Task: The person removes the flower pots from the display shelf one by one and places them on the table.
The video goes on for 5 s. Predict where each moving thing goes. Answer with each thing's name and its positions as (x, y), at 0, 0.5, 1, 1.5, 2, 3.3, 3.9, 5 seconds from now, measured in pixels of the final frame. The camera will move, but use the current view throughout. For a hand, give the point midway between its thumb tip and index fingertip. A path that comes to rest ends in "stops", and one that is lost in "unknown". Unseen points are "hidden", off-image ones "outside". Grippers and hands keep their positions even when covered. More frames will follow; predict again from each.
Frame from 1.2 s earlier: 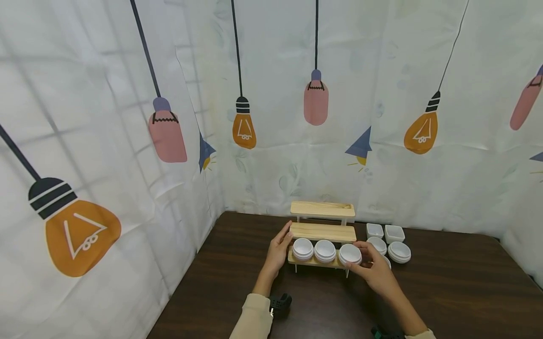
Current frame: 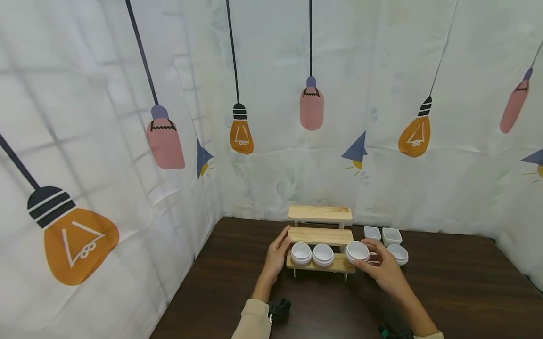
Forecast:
round white flower pot: (357, 252) (360, 252) (360, 251) (369, 249) (380, 248) (404, 256) (404, 261) (405, 271)
right hand: (350, 252) (354, 251) (355, 251) (363, 249) (374, 248) (399, 257) (399, 263) (401, 273)

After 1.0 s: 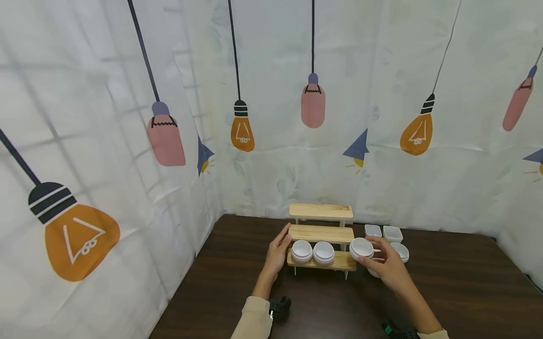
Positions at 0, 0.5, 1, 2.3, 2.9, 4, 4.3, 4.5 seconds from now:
round white flower pot: (361, 250) (370, 247) (381, 246) (404, 254) (405, 260) (405, 270) stops
right hand: (355, 249) (364, 247) (375, 246) (400, 255) (400, 261) (402, 271) stops

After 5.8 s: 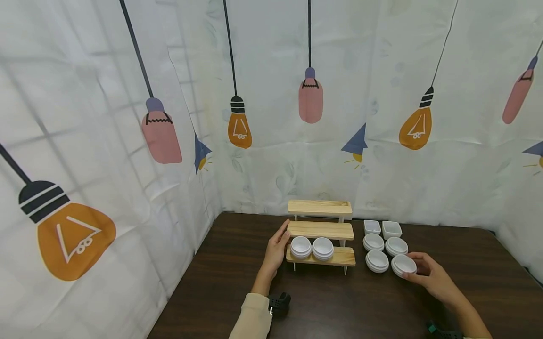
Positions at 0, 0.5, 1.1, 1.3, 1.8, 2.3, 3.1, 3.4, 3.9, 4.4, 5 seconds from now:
right hand: (400, 268) (400, 268) (400, 268) (400, 268) (403, 266) (402, 252) (339, 249) (328, 249) (318, 249) stops

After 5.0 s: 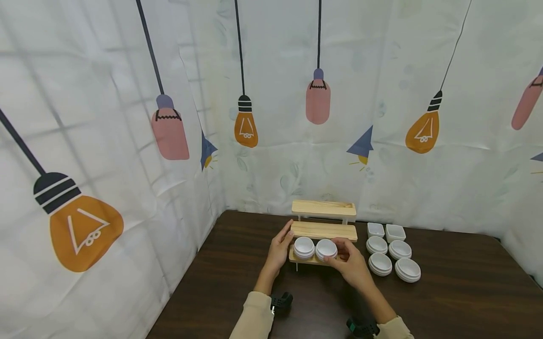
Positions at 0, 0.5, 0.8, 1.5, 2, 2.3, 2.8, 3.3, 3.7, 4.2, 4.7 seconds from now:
round white flower pot: (326, 250) (327, 250) (327, 248) (330, 247) (332, 245) (334, 243) (337, 241) (343, 240) (352, 238) (358, 243) (368, 249)
right hand: (320, 251) (321, 250) (321, 249) (324, 247) (326, 245) (328, 243) (331, 242) (337, 240) (345, 239) (353, 244) (363, 247)

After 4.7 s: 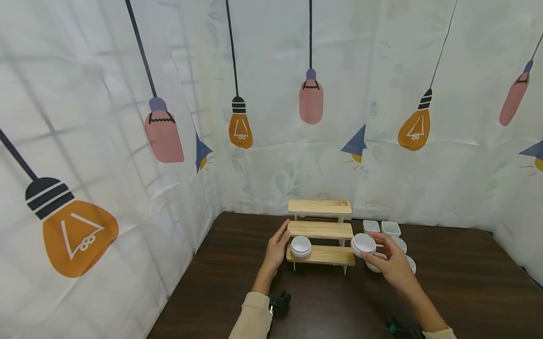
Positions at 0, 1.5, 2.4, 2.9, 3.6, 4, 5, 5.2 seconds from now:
round white flower pot: (363, 246) (380, 267) (382, 275) (380, 279) stops
right hand: (358, 245) (374, 267) (377, 276) (376, 280) stops

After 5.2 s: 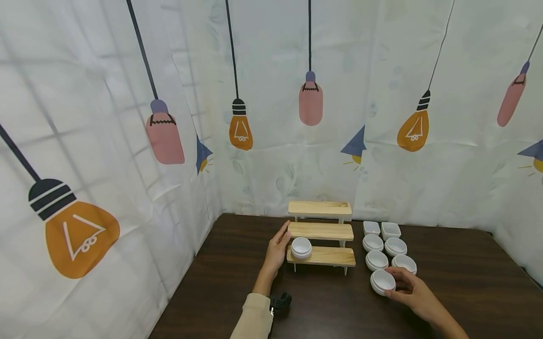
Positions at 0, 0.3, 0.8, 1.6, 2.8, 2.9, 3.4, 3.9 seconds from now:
right hand: (380, 283) (383, 283) (373, 262) (303, 249) (294, 249) stops

